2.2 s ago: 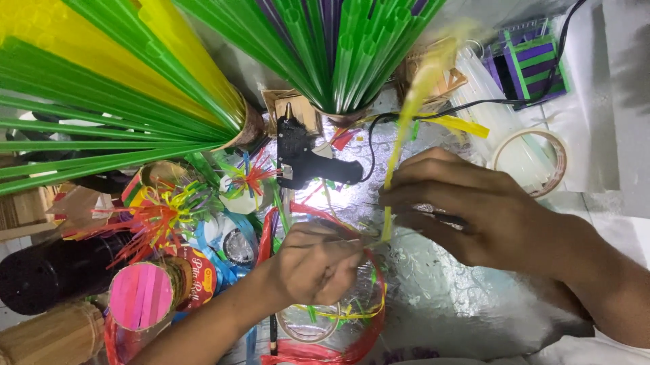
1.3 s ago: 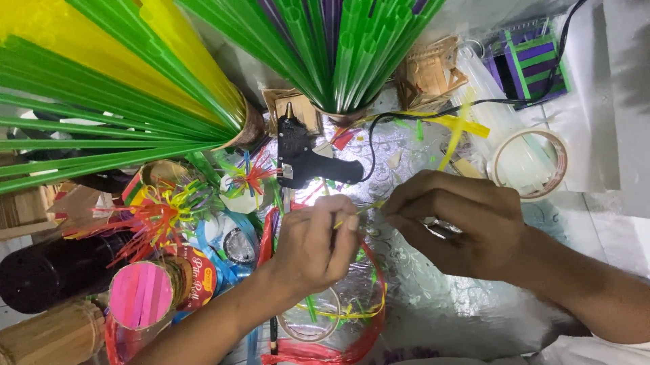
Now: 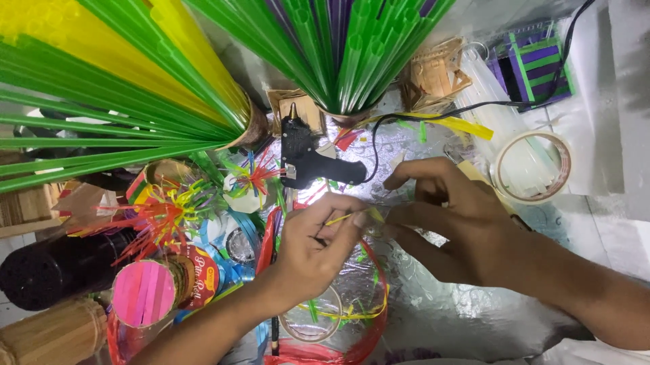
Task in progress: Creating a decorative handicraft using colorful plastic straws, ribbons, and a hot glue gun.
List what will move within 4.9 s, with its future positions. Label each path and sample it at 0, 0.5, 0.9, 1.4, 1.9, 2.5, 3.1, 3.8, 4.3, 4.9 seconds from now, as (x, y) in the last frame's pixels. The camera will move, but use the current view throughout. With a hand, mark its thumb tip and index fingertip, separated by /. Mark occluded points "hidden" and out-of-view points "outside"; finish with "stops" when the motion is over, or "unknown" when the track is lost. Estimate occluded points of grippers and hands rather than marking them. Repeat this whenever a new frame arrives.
yellow ribbon strip: (374, 214) (361, 226) (363, 223) (362, 222) (365, 225) (381, 225) (379, 218) (381, 218) (378, 225) (377, 224)
thin wire stem: (350, 215) (370, 224) (371, 221) (370, 219) (368, 223) (381, 225) (387, 214) (386, 216) (386, 223) (385, 222)
left hand: (359, 219)/(365, 223) (358, 231)/(360, 238) (355, 232)/(359, 227) (357, 225)/(361, 232) (369, 226)/(367, 227) (377, 229)/(379, 232) (378, 225)/(352, 244) (379, 230)/(377, 221) (374, 231)/(370, 227) (370, 229)/(374, 230)
right hand: (388, 224)/(397, 222) (378, 232)/(371, 222) (377, 233)/(379, 225) (374, 223)/(372, 216) (380, 219)/(379, 218) (390, 224)/(386, 226) (387, 218)/(383, 217) (389, 217)/(384, 217) (383, 226)/(387, 228) (388, 224)/(387, 223)

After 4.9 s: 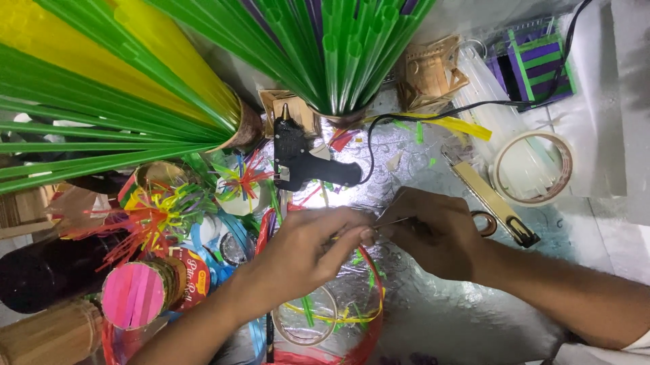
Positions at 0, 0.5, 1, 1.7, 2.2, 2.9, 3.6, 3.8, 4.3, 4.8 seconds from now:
yellow ribbon strip: (372, 227) (377, 221) (370, 212) (381, 201) (386, 212) (395, 231) (389, 220) (385, 189) stops
thin wire stem: (380, 225) (382, 218) (373, 211) (390, 199) (403, 199) (395, 231) (389, 220) (394, 186) stops
left hand: (363, 233)/(368, 234) (368, 229)/(363, 228) (368, 214)/(368, 216) (377, 223)/(368, 214) (371, 271)/(340, 272) (390, 235)/(395, 241) (380, 226)/(388, 240) (374, 213)/(371, 204) (372, 198)/(377, 195) (381, 205)/(382, 194)
right hand: (383, 228)/(382, 226) (383, 221)/(384, 222) (381, 215)/(377, 210) (388, 201)/(383, 194) (390, 209)/(387, 202) (397, 224)/(396, 224) (385, 217)/(387, 219) (395, 190)/(390, 185) (394, 182)/(390, 179) (396, 183)/(389, 183)

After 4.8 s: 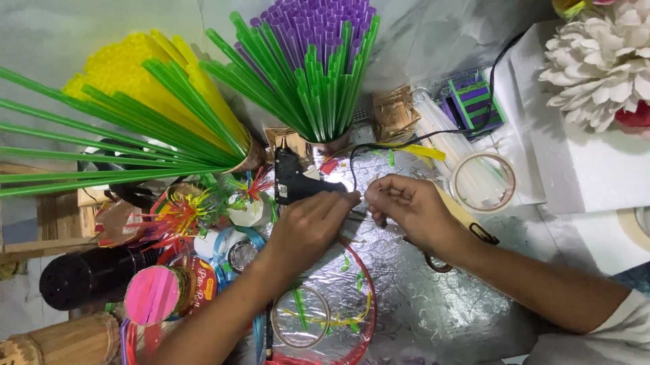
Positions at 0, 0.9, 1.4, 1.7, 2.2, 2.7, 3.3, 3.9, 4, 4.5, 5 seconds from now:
yellow ribbon strip: (363, 197) (359, 213) (361, 206) (363, 203) (366, 214) (364, 180) (360, 223) (352, 182) (352, 182) (363, 227) (364, 180)
thin wire stem: (368, 195) (360, 213) (367, 204) (367, 201) (357, 218) (361, 220) (338, 214) (358, 223) (358, 220) (351, 217) (356, 221)
left hand: (358, 212)/(358, 203) (353, 223)/(362, 221) (354, 214)/(360, 212) (352, 211)/(360, 200) (340, 212)/(341, 218) (351, 226)/(352, 230) (340, 210)/(345, 207) (350, 227)/(352, 231) (352, 222)/(355, 227) (344, 216)/(354, 212) (346, 223)/(352, 226)
right hand: (372, 196)/(367, 197) (361, 210)/(359, 210) (367, 208)/(365, 208) (371, 208)/(366, 211) (364, 215)/(361, 221) (362, 212)/(359, 210) (358, 232)/(363, 238) (361, 217)/(359, 218) (357, 219)/(356, 221) (360, 230)/(359, 234) (361, 214)/(355, 207)

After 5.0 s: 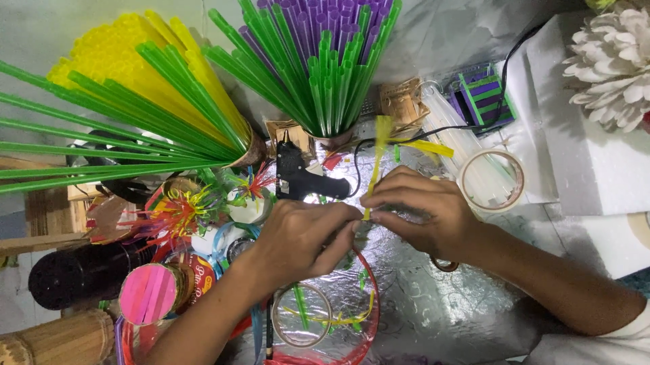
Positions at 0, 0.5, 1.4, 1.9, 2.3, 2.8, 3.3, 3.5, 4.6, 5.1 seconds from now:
yellow ribbon strip: (374, 177) (360, 189) (366, 208) (393, 232) (362, 188) (363, 208) (372, 203) (371, 188) (370, 211) (363, 182)
thin wire stem: (364, 220) (361, 215) (354, 200) (365, 216) (368, 226) (353, 198) (371, 226) (368, 225) (369, 228) (365, 219)
left hand: (354, 222)/(359, 225) (360, 218)/(367, 212) (356, 201)/(366, 198) (361, 220)/(364, 222) (361, 230)/(363, 229) (346, 201)/(355, 195) (366, 227)/(369, 227) (361, 227)/(365, 226) (362, 230)/(363, 232) (359, 220)/(370, 213)
right hand: (370, 213)/(364, 205) (372, 210)/(370, 220) (369, 217)/(374, 225) (379, 208)/(374, 217) (367, 212)/(362, 215) (365, 218)/(370, 222) (379, 200)/(369, 198) (369, 214)/(369, 213) (377, 215)/(365, 214) (371, 219)/(369, 219)

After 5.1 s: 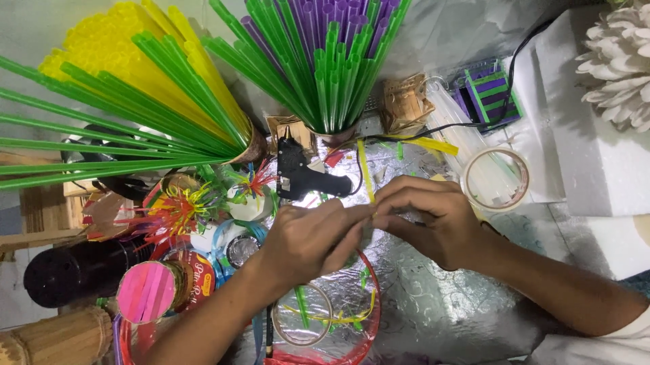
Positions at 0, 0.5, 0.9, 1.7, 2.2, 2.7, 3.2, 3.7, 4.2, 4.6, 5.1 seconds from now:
black hot glue gun: (303, 177) (303, 177) (303, 177) (299, 176) (321, 185) (446, 200) (421, 221) (413, 229) (409, 229) stops
yellow ribbon strip: (367, 180) (369, 180) (361, 212) (317, 243) (318, 254) (357, 261) (368, 249) stops
thin wire stem: (368, 218) (355, 213) (351, 214) (273, 222) (268, 233) (340, 221) (347, 210) stops
left hand: (362, 219)/(373, 212) (359, 215)/(368, 210) (359, 217)/(367, 211) (291, 223)/(288, 219) (286, 234)/(287, 228) (341, 232)/(349, 232) (354, 220)/(357, 219) (359, 213)/(360, 215) stops
right hand: (374, 218)/(372, 218) (370, 209)/(368, 210) (369, 211)/(369, 211) (320, 195)/(313, 161) (345, 205)/(338, 167) (426, 210)/(426, 189) (420, 222)/(412, 213) (415, 219)/(412, 215) (410, 218)/(411, 218) (415, 229)/(409, 215) (397, 229)/(414, 221)

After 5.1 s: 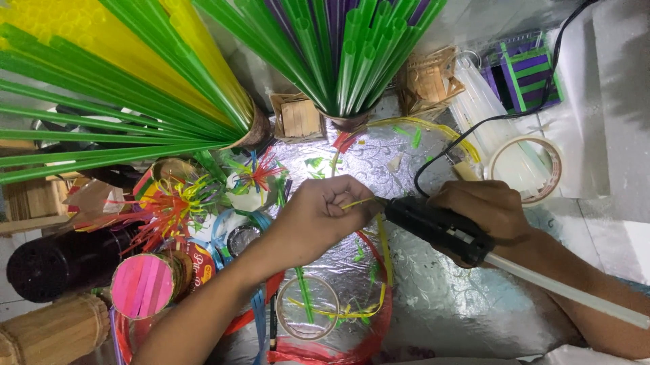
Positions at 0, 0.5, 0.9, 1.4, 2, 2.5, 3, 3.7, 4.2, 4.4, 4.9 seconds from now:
black hot glue gun: (437, 228) (440, 227) (439, 229) (442, 244) (382, 200) (307, 165) (303, 157) (307, 167) (310, 162) stops
yellow ribbon strip: (384, 245) (382, 246) (382, 248) (376, 241) (387, 342) (393, 337) (394, 316) (393, 304) (387, 256) (380, 259) (386, 264)
thin wire stem: (361, 202) (358, 202) (359, 206) (348, 195) (364, 293) (379, 282) (376, 264) (375, 253) (354, 204) (355, 204) (365, 200)
left hand: (370, 212)/(373, 208) (365, 215)/(370, 211) (370, 220)/(373, 216) (360, 206)/(364, 200) (370, 302)/(382, 299) (402, 294)/(394, 297) (384, 274)/(389, 277) (386, 266)/(387, 265) (372, 208)/(367, 219) (369, 214)/(373, 213) (357, 205)/(367, 206)
right hand: (416, 228)/(433, 218) (421, 218)/(434, 222) (421, 223)/(433, 224) (423, 234)/(428, 223) (401, 226)/(384, 181) (335, 180)/(325, 163) (336, 179)/(320, 156) (336, 186)/(333, 155) (415, 211)/(407, 211) (371, 231)/(373, 244) (380, 235)/(380, 248)

